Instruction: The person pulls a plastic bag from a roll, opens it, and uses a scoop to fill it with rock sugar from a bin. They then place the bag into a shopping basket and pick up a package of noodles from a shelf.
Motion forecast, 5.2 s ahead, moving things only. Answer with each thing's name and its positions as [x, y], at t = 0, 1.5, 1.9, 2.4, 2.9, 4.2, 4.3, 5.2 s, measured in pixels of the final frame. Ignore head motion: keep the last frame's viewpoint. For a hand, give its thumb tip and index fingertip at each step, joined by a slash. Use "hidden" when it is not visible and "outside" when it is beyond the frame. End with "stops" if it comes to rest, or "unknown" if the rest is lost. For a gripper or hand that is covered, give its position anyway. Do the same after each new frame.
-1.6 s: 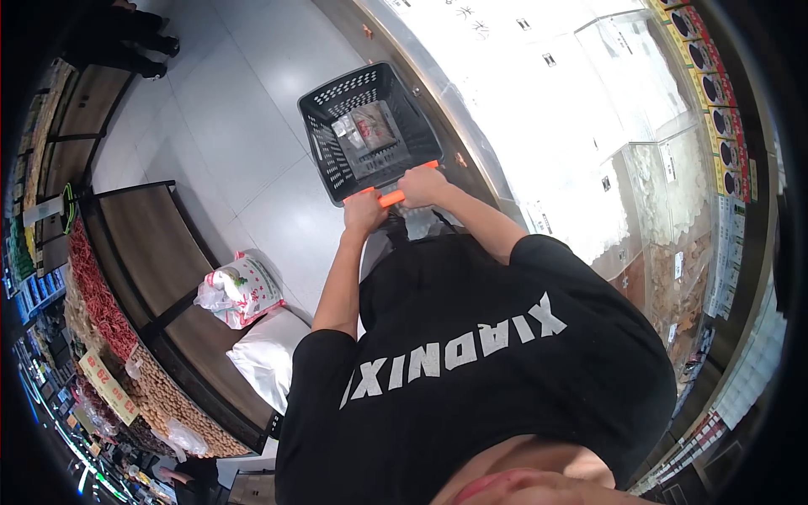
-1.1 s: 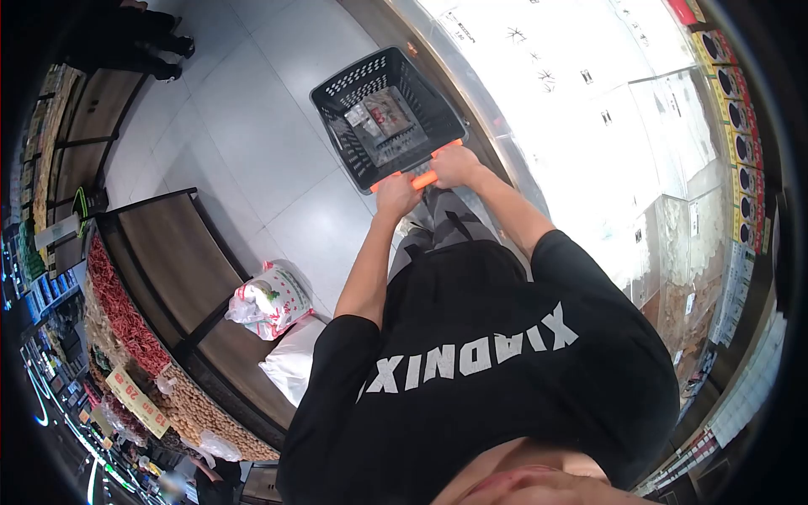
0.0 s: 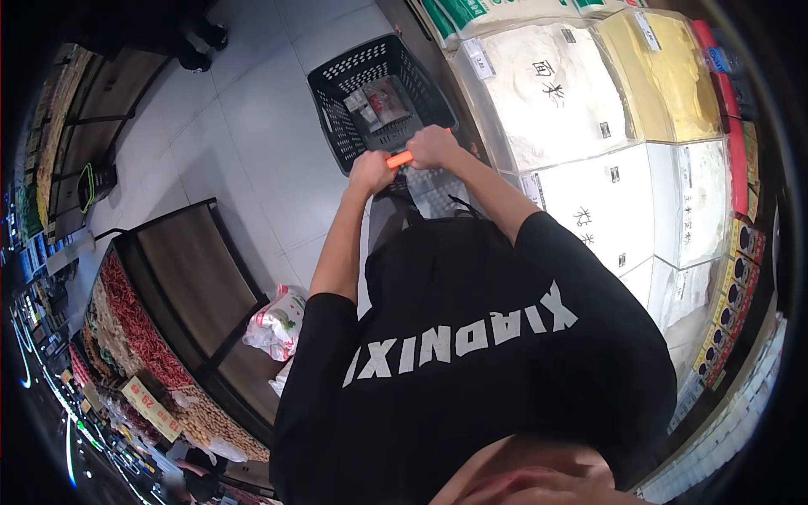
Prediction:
black shopping basket with orange handle: [380, 106] [339, 52] [340, 50] [350, 59] stops
grey noodle package with red label: [385, 101] [385, 101] [385, 101] [385, 101] [385, 101] [360, 90] [361, 79] [437, 90]
left hand: [393, 169]/[389, 165] [401, 7]/[398, 9] [316, 128]/[317, 133] [293, 114]/[301, 113] [329, 99]/[325, 102] [326, 80]/[329, 86] [322, 76]/[325, 83] [406, 8]/[447, 23]
right hand: [418, 161]/[422, 154] outside outside [368, 45]/[374, 43] [382, 77]/[388, 79] [366, 52]/[388, 60] [357, 36]/[373, 41] [539, 75]/[541, 80]

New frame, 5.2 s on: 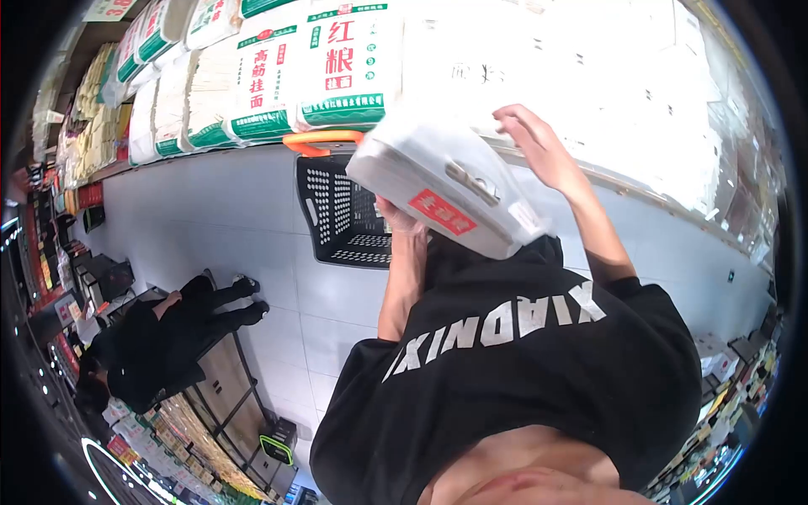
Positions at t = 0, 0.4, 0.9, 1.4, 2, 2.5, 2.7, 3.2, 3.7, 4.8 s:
black shopping basket with orange handle: [350, 211] [350, 211] [350, 211] [350, 211] [350, 211] [357, 208] [375, 227] [392, 234] [435, 228] [589, 252]
grey noodle package with red label: [444, 183] [385, 67] outside outside hidden hidden hidden hidden hidden outside
left hand: [378, 198]/[395, 154] [333, 93]/[350, 69] outside outside [281, 63]/[287, 71] [334, 130]/[337, 134] [385, 161]/[386, 163] [472, 279]/[464, 268] [412, 339]/[420, 335] [578, 256]/[580, 256]
right hand: [501, 127]/[499, 116] [434, 109]/[458, 51] outside outside [384, 55]/[388, 37] [477, 124]/[480, 113] [511, 197]/[512, 185] [481, 264]/[472, 247] [446, 343]/[447, 339] [572, 283]/[570, 286]

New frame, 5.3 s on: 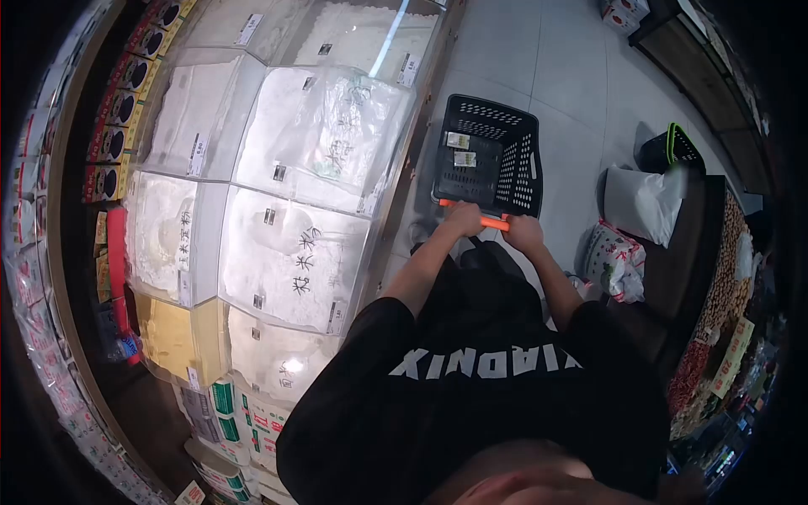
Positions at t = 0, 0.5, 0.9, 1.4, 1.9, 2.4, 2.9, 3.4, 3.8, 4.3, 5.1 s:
black shopping basket with orange handle: [489, 158] [509, 85] [514, 48] [513, 7] outside outside outside outside outside outside outside
left hand: [481, 228]/[475, 222] [492, 143]/[486, 139] [498, 101]/[493, 97] [501, 50]/[496, 49] [500, 13]/[500, 16] outside outside outside outside outside outside
right hand: [505, 227]/[508, 224] [518, 147]/[522, 147] [522, 101]/[526, 104] [522, 53]/[526, 57] [519, 21]/[523, 25] outside outside outside outside outside outside

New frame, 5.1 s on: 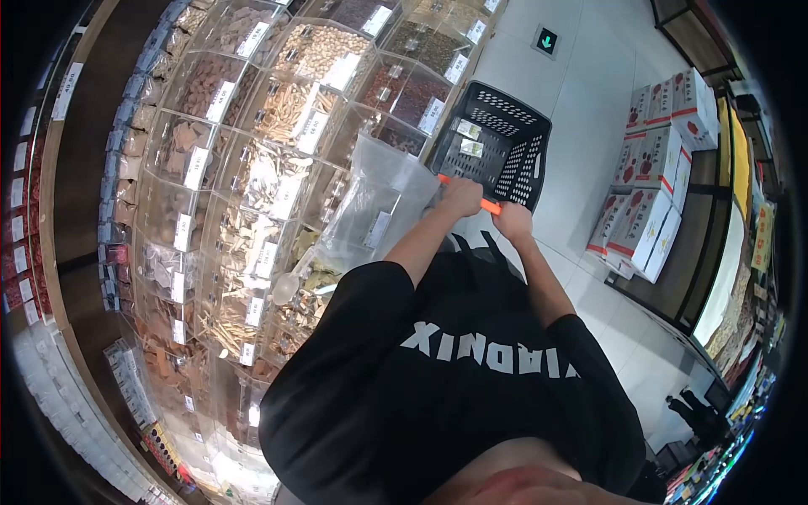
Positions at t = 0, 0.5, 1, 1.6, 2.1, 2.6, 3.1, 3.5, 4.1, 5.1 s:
black shopping basket with orange handle: [492, 148] [505, 114] [517, 160] [487, 336] [471, 381] [453, 423] [424, 457] [390, 477] [339, 487] outside
left hand: [474, 202]/[471, 200] [486, 159]/[485, 157] [476, 192]/[473, 185] [472, 323]/[468, 320] [522, 394]/[520, 394] [505, 355]/[503, 357] [461, 397]/[461, 399] [427, 433]/[427, 433] [381, 458]/[381, 458] [341, 479]/[341, 477]
right hand: [494, 211]/[500, 213] [505, 175]/[513, 177] [481, 205]/[485, 209] [479, 326]/[482, 329] [537, 384]/[535, 377] [495, 346]/[491, 343] [448, 389]/[443, 386] [416, 429]/[414, 425] [369, 454]/[367, 450] [326, 481]/[323, 478]

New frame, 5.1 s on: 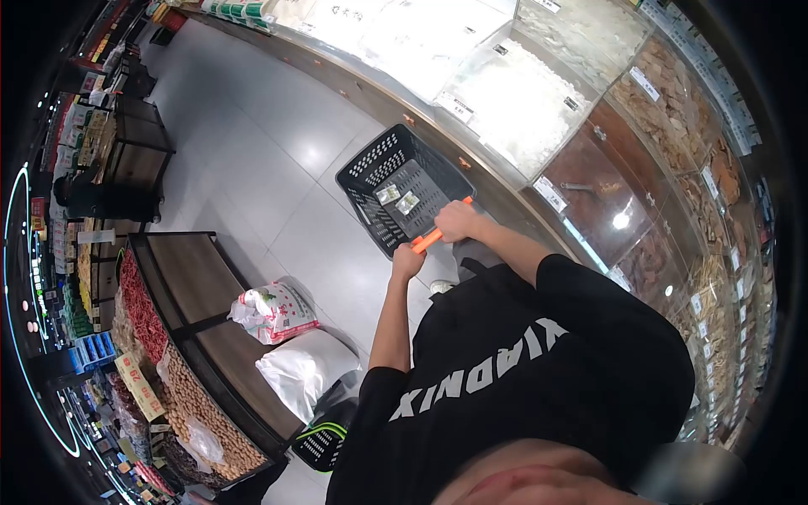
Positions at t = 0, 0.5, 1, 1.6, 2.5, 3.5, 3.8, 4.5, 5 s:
black shopping basket with orange handle: [403, 191] [348, 98] [349, 74] [375, 42] stops
clear hinged rock sugar bin lid: [511, 107] [511, 107] [511, 107] [511, 107] [566, 52] [538, 41] stops
left hand: [423, 253]/[419, 248] [369, 168]/[359, 166] [364, 128]/[354, 123] [436, 106]/[440, 118] [488, 25]/[488, 26] [395, 19]/[392, 16] [397, 22]/[387, 13] outside outside
right hand: [447, 237]/[450, 229] [383, 156]/[377, 143] [441, 152]/[448, 151] [509, 166]/[505, 162] [628, 78]/[625, 79] [514, 138]/[529, 138] [512, 137]/[528, 139] [516, 134]/[528, 142] [516, 131]/[528, 140]

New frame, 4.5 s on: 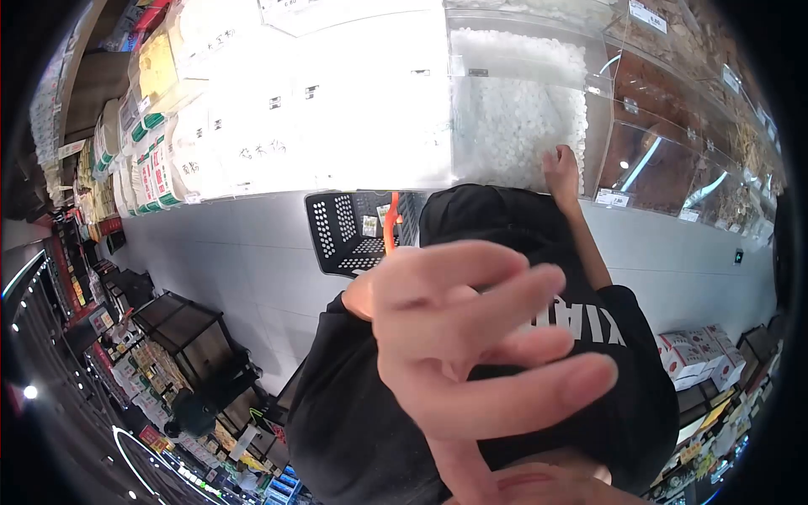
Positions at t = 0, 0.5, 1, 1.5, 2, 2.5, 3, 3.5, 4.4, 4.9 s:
black shopping basket with orange handle: [356, 231] [356, 231] [356, 231] [356, 231] [356, 231] [356, 231] [356, 231] [356, 231] [362, 236] [365, 266]
left hand: [555, 340]/outside [535, 385]/[510, 500] [556, 463]/[553, 493] [461, 212]/[453, 204] [409, 219]/[410, 229] [408, 214]/[408, 224] [410, 206]/[405, 212] [344, 179]/[351, 188] [398, 228]/[391, 224] [406, 269]/[403, 277]
right hand: [546, 153]/[558, 149] [544, 150]/[557, 147] [546, 151]/[558, 150] [546, 151]/[557, 149] [546, 152]/[557, 150] [546, 152]/[559, 148] [569, 197]/[581, 191] [552, 167]/[567, 157] [546, 161]/[560, 156] [546, 168]/[560, 160]

